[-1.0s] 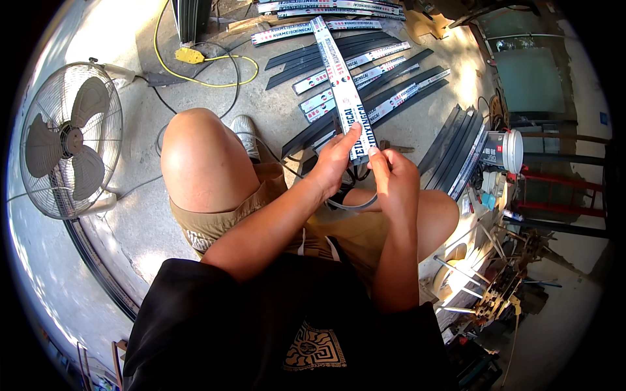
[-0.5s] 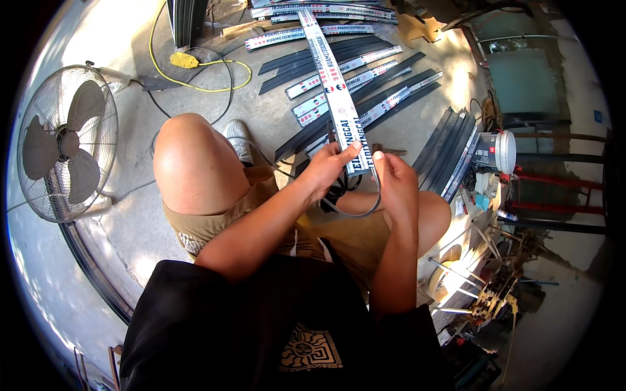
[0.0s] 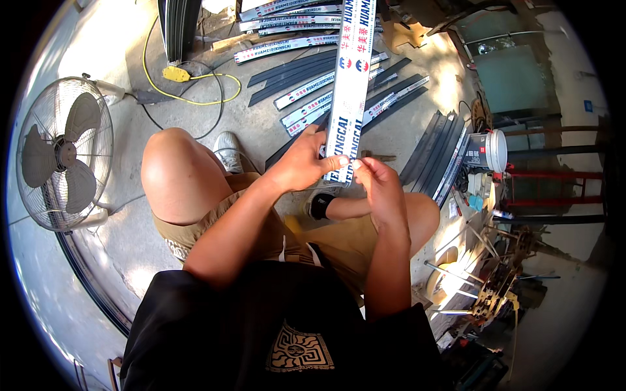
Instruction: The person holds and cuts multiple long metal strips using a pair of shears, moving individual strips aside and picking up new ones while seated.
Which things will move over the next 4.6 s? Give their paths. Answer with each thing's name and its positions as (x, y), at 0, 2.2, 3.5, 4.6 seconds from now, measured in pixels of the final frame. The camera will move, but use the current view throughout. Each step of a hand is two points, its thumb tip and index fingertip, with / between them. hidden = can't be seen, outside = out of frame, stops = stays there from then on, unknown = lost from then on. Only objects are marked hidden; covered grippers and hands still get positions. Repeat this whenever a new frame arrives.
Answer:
long metal profile with printed white film: (352, 83) (429, 133) (327, 38) (237, 28)
left hand: (344, 158)/(336, 146) (289, 181)/(289, 160) (305, 120)/(299, 96) (254, 50)/(266, 51)
right hand: (356, 160)/(349, 164) (490, 135)/(483, 133) (341, 57)/(355, 43) (383, 78)/(388, 71)

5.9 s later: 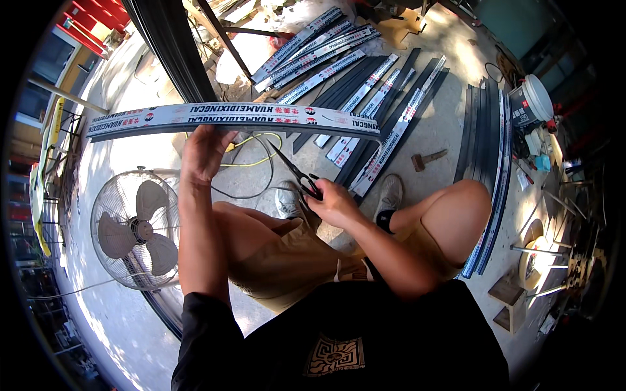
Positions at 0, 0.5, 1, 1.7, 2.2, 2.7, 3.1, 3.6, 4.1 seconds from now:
long metal profile with printed white film: (235, 116) (237, 119) (246, 123) (244, 129) (241, 138) (261, 114) (276, 105) (328, 127) (395, 138)
large black-handled shears: (298, 174) (370, 195) (376, 187) (367, 193) (407, 174) (335, 193) (343, 195) (354, 161) (400, 158)
long gray sealing strip: (372, 166) (372, 166) (372, 166) (372, 166) (372, 166) (372, 166) (372, 166) (372, 166) (310, 174)
left hand: (207, 119)/(216, 113) (192, 127)/(200, 114) (193, 129)/(201, 115) (195, 132)/(205, 115) (208, 131)/(219, 124) (276, 131)/(283, 129) (291, 130)/(298, 132) (306, 125)/(305, 111) (340, 175)/(346, 167)
right hand: (309, 199)/(319, 195) (378, 202)/(355, 219) (385, 178)/(360, 202) (372, 185)/(355, 209) (385, 170)/(388, 181) (317, 206)/(334, 175) (325, 199)/(347, 186) (334, 177)/(355, 174) (383, 152)/(389, 158)

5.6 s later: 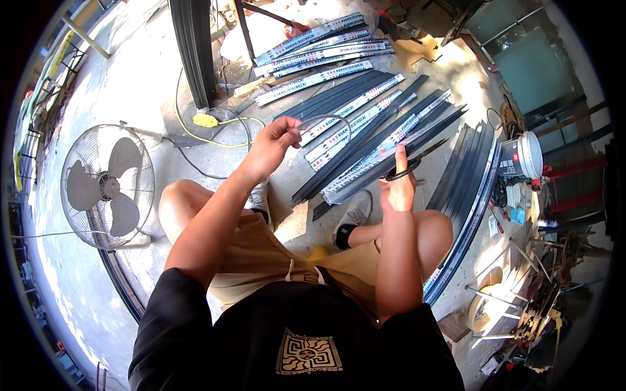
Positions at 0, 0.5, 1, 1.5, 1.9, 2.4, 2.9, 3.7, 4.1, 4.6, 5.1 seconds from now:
long metal profile with printed white film: (399, 154) (385, 160) (380, 169) (375, 173) (374, 176) stops
large black-handled shears: (415, 161) (396, 168) (393, 179) (386, 184) (383, 185) stops
long gray sealing strip: (318, 118) (311, 146) (302, 177) (302, 188) (300, 184) (310, 205) (314, 204) (315, 193) (308, 195) stops
left hand: (301, 131)/(304, 128) (299, 161)/(302, 161) (293, 181)/(300, 181) (306, 192)/(307, 184) (290, 183)/(298, 176) (299, 202)/(306, 198) (305, 210)/(314, 199) (307, 192)/(310, 188) (315, 196)/(312, 189) (318, 193)/(314, 190) (319, 192)/(316, 188)
right hand: (402, 146)/(395, 143) (384, 150)/(377, 151) (397, 158)/(387, 170) (390, 162)/(381, 171) (389, 162)/(379, 173) (387, 163)/(377, 173) (387, 162)/(378, 174) (382, 165)/(372, 173) stops

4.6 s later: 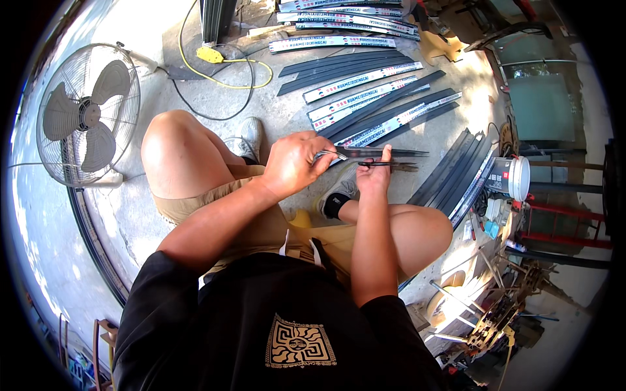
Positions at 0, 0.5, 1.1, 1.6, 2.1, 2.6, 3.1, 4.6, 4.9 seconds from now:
long metal profile with printed white film: (377, 152) (376, 152) (376, 152) (376, 152) (376, 152) (375, 153) (386, 150) (462, 159) (439, 145)
large black-handled shears: (382, 163) (382, 164) (382, 164) (382, 163) (383, 163) (381, 164) (388, 164) (527, 210) (491, 186)
long gray sealing strip: (326, 152) (326, 152) (332, 155) (335, 155) (339, 158) (336, 158) (337, 170) (257, 156) (252, 160)
left hand: (332, 154)/(328, 150) (334, 153)/(331, 149) (336, 154)/(333, 148) (335, 154)/(333, 149) (335, 159)/(333, 154) (337, 162)/(335, 154) (341, 172)/(339, 166) (326, 135)/(328, 130) (356, 139)/(357, 133)
right hand: (391, 143)/(378, 147) (392, 143)/(379, 146) (392, 143)/(378, 147) (392, 143)/(379, 149) (393, 143)/(378, 146) (390, 143)/(376, 147) (390, 142)/(379, 143) (541, 196)/(532, 173) (501, 162)/(488, 151)

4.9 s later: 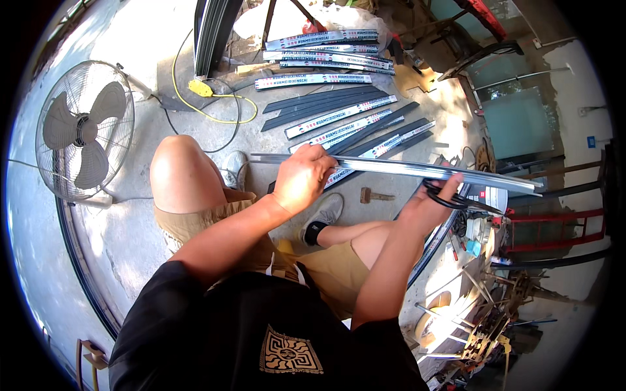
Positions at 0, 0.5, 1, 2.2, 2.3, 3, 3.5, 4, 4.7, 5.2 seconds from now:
long metal profile with printed white film: (406, 169) (414, 133) (418, 124) (419, 127) (418, 126) (412, 118) (412, 119) (414, 121) (419, 139) (392, 136)
large black-handled shears: (458, 200) (420, 162) (440, 148) (429, 150) (428, 149) (409, 144) (406, 144) (410, 145) (438, 160) (458, 193)
long gray sealing strip: (240, 188) (259, 176) (263, 152) (271, 154) (269, 154) (149, 163) (148, 165) (151, 164) (272, 148) (235, 129)
left hand: (331, 169)/(333, 163) (374, 154)/(372, 148) (363, 156)/(358, 147) (365, 152)/(359, 147) (366, 152)/(360, 146) (367, 143)/(384, 118) (370, 149)/(388, 123) (375, 154)/(394, 130) (360, 158)/(374, 151) (333, 106)/(331, 113)
right hand: (464, 177)/(453, 170) (393, 138)/(401, 151) (415, 124)/(419, 138) (411, 129)/(411, 140) (409, 129)/(409, 140) (385, 131)/(385, 139) (386, 131)/(382, 137) (391, 132)/(385, 136) (435, 142)/(426, 143) (480, 186)/(461, 162)

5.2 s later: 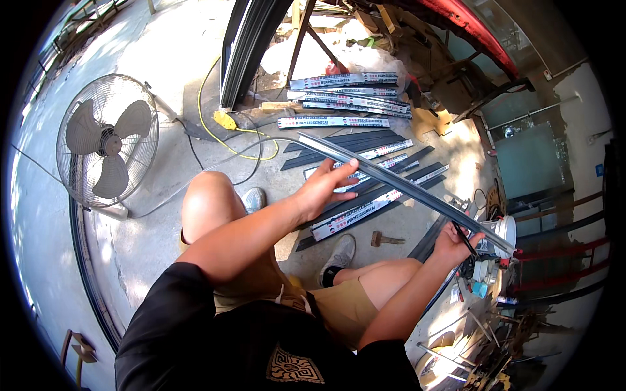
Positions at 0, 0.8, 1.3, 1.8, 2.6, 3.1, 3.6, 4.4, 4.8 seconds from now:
long metal profile with printed white film: (406, 188) (382, 179) (345, 181) (351, 190) (349, 187) (351, 191) (352, 192) (349, 189) (334, 188)
large black-handled shears: (466, 240) (443, 232) (389, 234) (323, 251) (320, 247) (325, 229) (323, 225) (331, 244) (345, 243)
left hand: (353, 159)/(350, 163) (348, 166)/(356, 157) (340, 180)/(345, 175) (343, 193)/(347, 183) (342, 188)/(341, 160) (344, 191)/(341, 162) (345, 196)/(343, 166) (339, 190)/(340, 169) (310, 175)/(316, 172)
right hand: (486, 234)/(470, 211) (455, 224)/(445, 219) (408, 240)/(370, 248) (347, 253)/(301, 276) (338, 253)/(301, 273) (349, 231)/(302, 253) (352, 228)/(298, 247) (351, 262)/(308, 271) (353, 247)/(325, 263)

